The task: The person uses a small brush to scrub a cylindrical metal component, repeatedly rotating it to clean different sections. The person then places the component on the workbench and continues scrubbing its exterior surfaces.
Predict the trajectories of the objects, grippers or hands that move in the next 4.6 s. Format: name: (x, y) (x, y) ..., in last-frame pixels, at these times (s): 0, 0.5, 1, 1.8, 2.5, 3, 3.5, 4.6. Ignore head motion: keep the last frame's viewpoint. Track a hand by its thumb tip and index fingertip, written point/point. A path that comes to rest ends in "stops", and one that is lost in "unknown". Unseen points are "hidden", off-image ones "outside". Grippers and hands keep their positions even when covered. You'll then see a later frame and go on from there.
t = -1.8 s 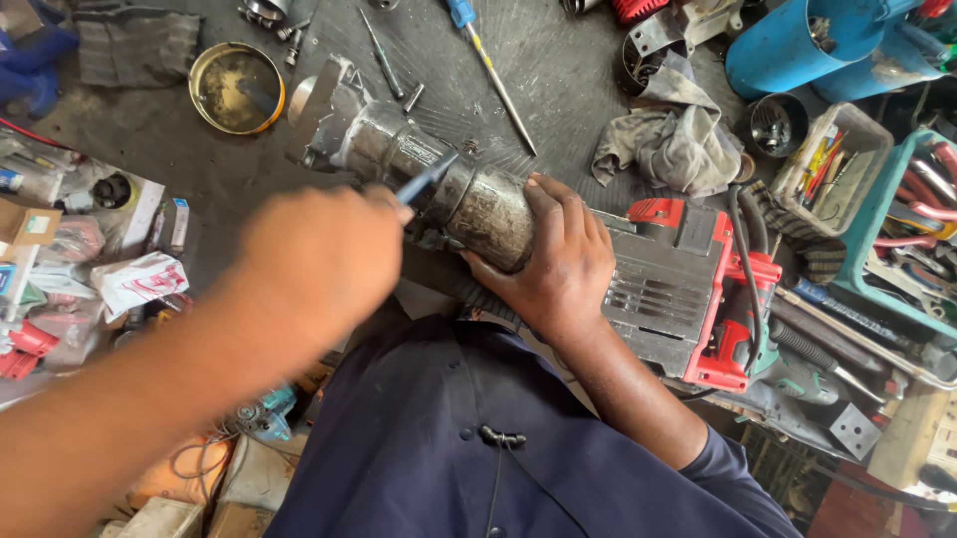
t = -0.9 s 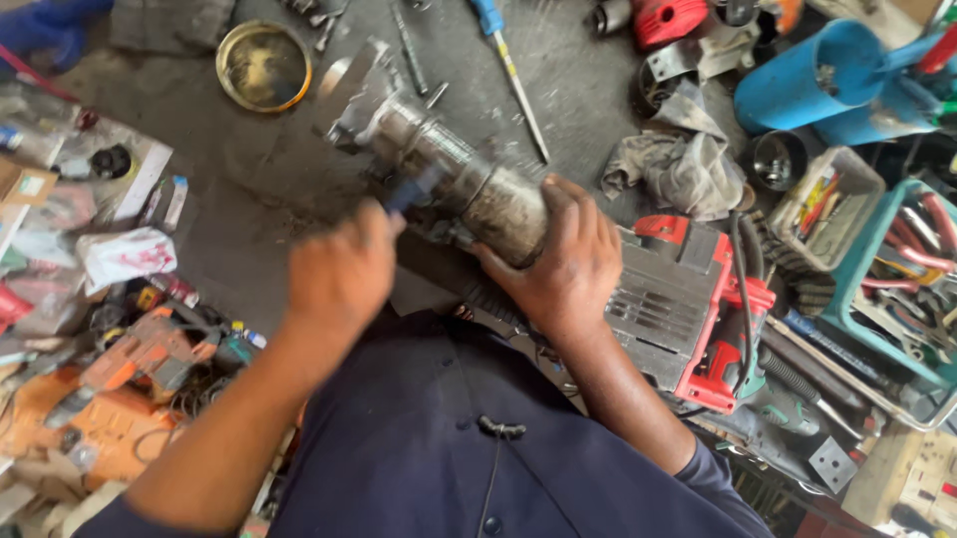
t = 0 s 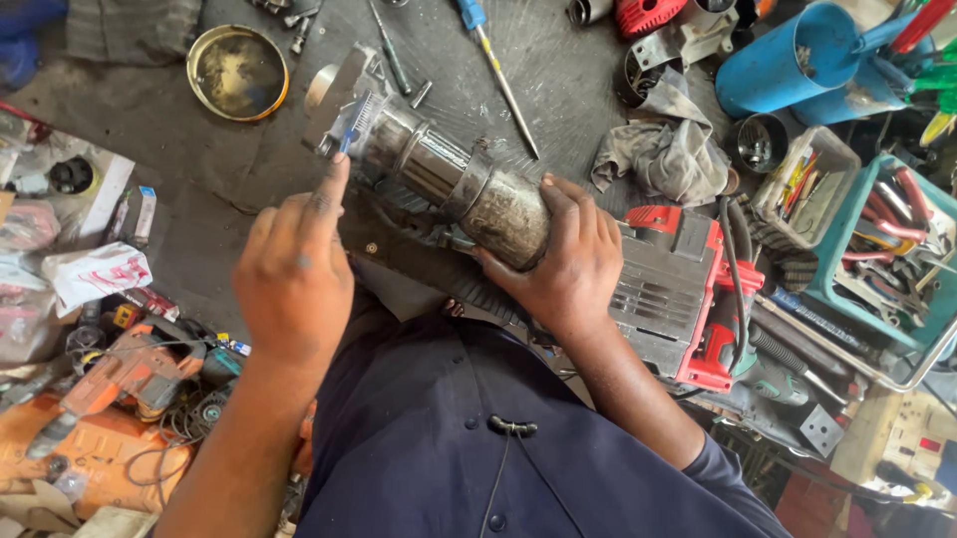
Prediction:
red and grey demolition hammer with metal barrel: (546, 236) (554, 236) (548, 232) (522, 224) (513, 247) (508, 217) (517, 228) (486, 219)
small blue toothbrush: (345, 146) (418, 161) (351, 170) (330, 194) (335, 177) (285, 169) (338, 218) (231, 188)
left hand: (325, 222)/(338, 164) (367, 190)/(410, 147) (340, 223)/(368, 206) (363, 227)/(358, 188) (378, 217)/(388, 195) (325, 250)/(332, 214) (372, 231)/(377, 224) (229, 218)/(256, 174)
right hand: (488, 251)/(547, 186) (487, 251)/(548, 185) (485, 248)/(551, 185) (488, 260)/(522, 180) (459, 283)/(515, 207) (472, 270)/(526, 167) (481, 266)/(517, 177) (451, 259)/(486, 166)

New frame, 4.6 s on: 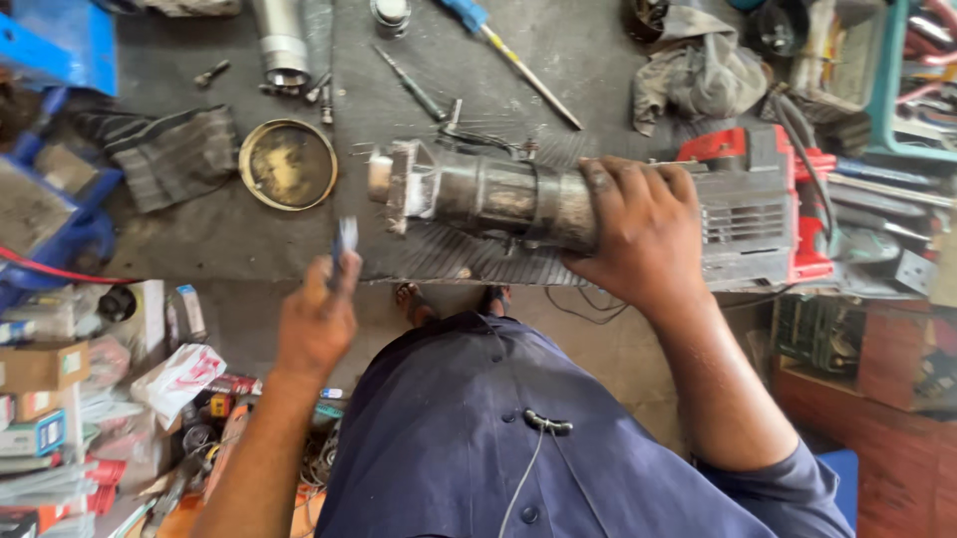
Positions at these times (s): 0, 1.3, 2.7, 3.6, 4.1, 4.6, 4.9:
red and grey demolition hammer with metal barrel: (598, 209) (609, 207) (634, 205) (622, 207) stops
small blue toothbrush: (338, 266) (259, 215) (515, 238) (434, 242) (478, 225) (443, 232) (424, 205)
left hand: (342, 293)/(358, 246) (267, 252)/(254, 220) (500, 278)/(498, 262) (457, 286)/(460, 274) (473, 280)/(478, 254) (439, 291)/(441, 265) (424, 263)/(423, 237)

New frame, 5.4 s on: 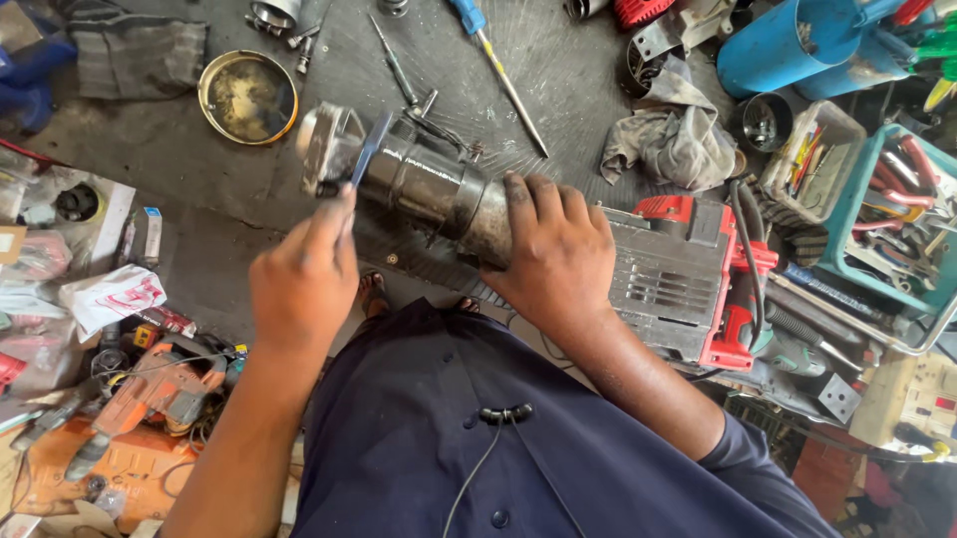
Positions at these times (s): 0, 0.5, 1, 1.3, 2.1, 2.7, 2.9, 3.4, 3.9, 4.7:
red and grey demolition hammer with metal barrel: (538, 236) (535, 239) (536, 244) (533, 242) (524, 209) (528, 222) (528, 236) (525, 207) (532, 224) (545, 223)
small blue toothbrush: (360, 167) (349, 216) (387, 230) (407, 242) (369, 243) (364, 257) (431, 257) (441, 260) (403, 269) (441, 231)
left hand: (345, 226)/(347, 197) (350, 270)/(353, 245) (367, 271)/(369, 250) (369, 291)/(373, 266) (365, 243)/(364, 243) (357, 260)/(359, 248) (402, 259)/(404, 242) (418, 255)/(418, 243) (382, 261)/(392, 249) (418, 282)/(428, 230)
right hand: (485, 266)/(512, 174) (483, 268)/(512, 179) (486, 271)/(510, 184) (480, 276)/(511, 182) (485, 252)/(522, 168) (483, 266)/(514, 173) (488, 268)/(511, 194) (481, 240)/(514, 146) (492, 260)/(515, 164) (498, 256)/(526, 161)

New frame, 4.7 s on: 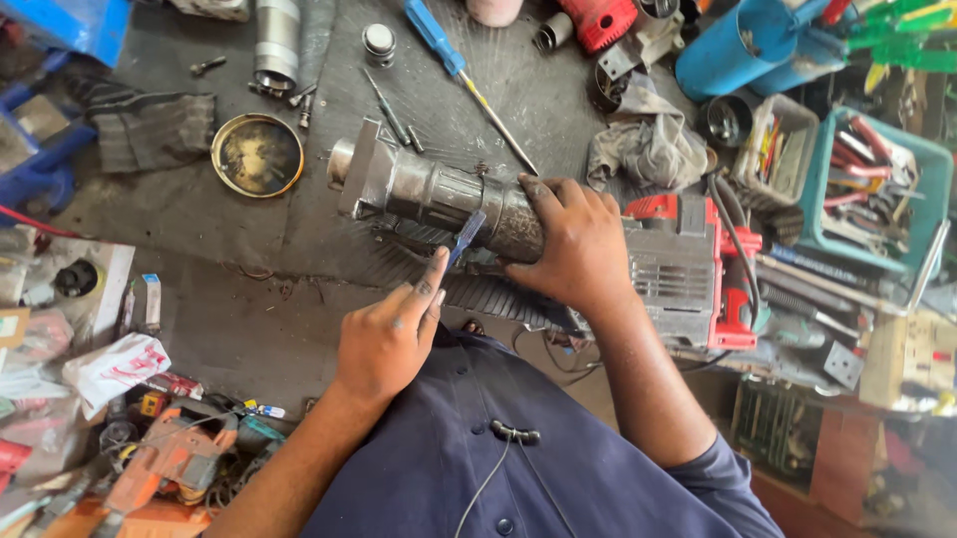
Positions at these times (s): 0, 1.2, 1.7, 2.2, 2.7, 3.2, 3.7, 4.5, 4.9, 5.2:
small blue toothbrush: (456, 251) (413, 200) (415, 208) (267, 182) (284, 175) (241, 187) (388, 197) (394, 173) (407, 185) (374, 217)
left hand: (440, 301)/(445, 251) (407, 254)/(396, 204) (384, 262)/(397, 209) (266, 214)/(262, 179) (265, 234)/(276, 181) (242, 203)/(249, 170) (365, 264)/(369, 203) (374, 253)/(380, 187) (386, 259)/(393, 200) (351, 281)/(366, 221)

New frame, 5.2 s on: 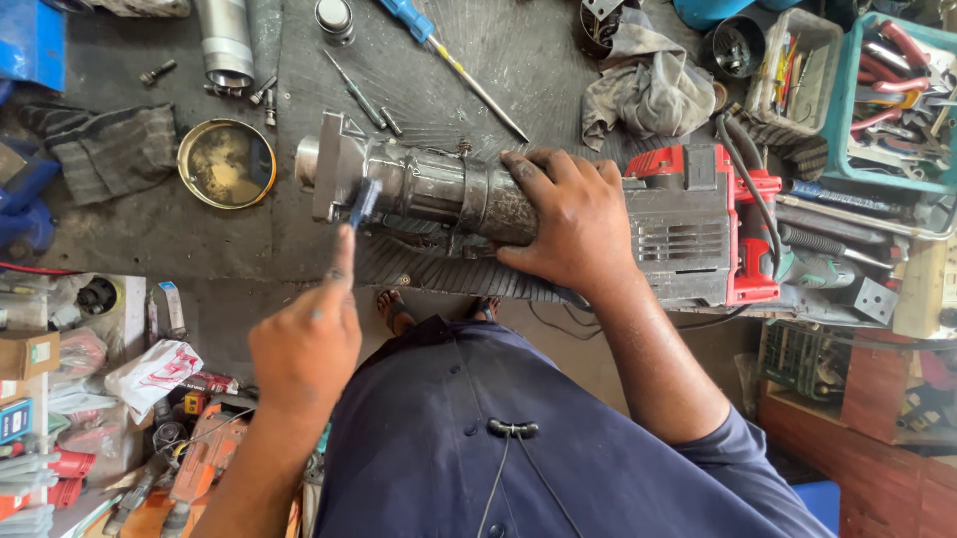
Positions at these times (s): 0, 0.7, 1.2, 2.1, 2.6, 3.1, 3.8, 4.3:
red and grey demolition hammer with metal barrel: (541, 206) (547, 205) (552, 203) (559, 205) (545, 210) (542, 226) (541, 225) (529, 207)
small blue toothbrush: (356, 217) (445, 207) (432, 223) (367, 165) (389, 278) (438, 268) (392, 240) (347, 212)
left hand: (344, 286)/(347, 224) (427, 290)/(431, 229) (419, 272)/(418, 227) (347, 227)/(361, 156) (372, 278)/(375, 256) (441, 271)/(434, 256) (442, 240)/(455, 222) (326, 269)/(331, 228)
right hand: (507, 251)/(508, 157) (507, 251)/(511, 159) (506, 244)/(511, 150) (507, 249)/(514, 153) (510, 254)/(515, 154) (515, 272)/(509, 185) (487, 275)/(496, 171) (501, 263)/(521, 172)

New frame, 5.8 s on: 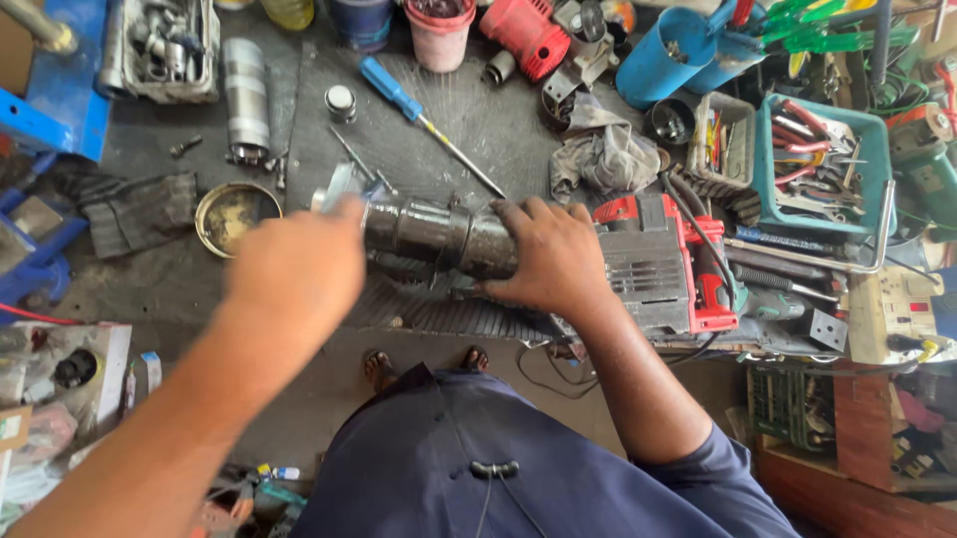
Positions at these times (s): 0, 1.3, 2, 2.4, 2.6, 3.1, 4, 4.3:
red and grey demolition hammer with metal barrel: (526, 251) (516, 260) (516, 260) (516, 264) (509, 270) stops
small blue toothbrush: (363, 197) (441, 328) (489, 302) (470, 298) (506, 312) (513, 312) (477, 319) (517, 313)
left hand: (359, 225)/(351, 226) (404, 341)/(415, 354) (379, 300)/(393, 299) (329, 271)/(354, 166) (326, 267)/(350, 172) stops
right hand: (485, 294)/(499, 207) (421, 371)/(420, 340) (487, 324)/(497, 305) (466, 330)/(482, 310) (486, 335)/(503, 323) (490, 338)/(503, 328) (477, 345)/(490, 330) (498, 338)/(516, 327)

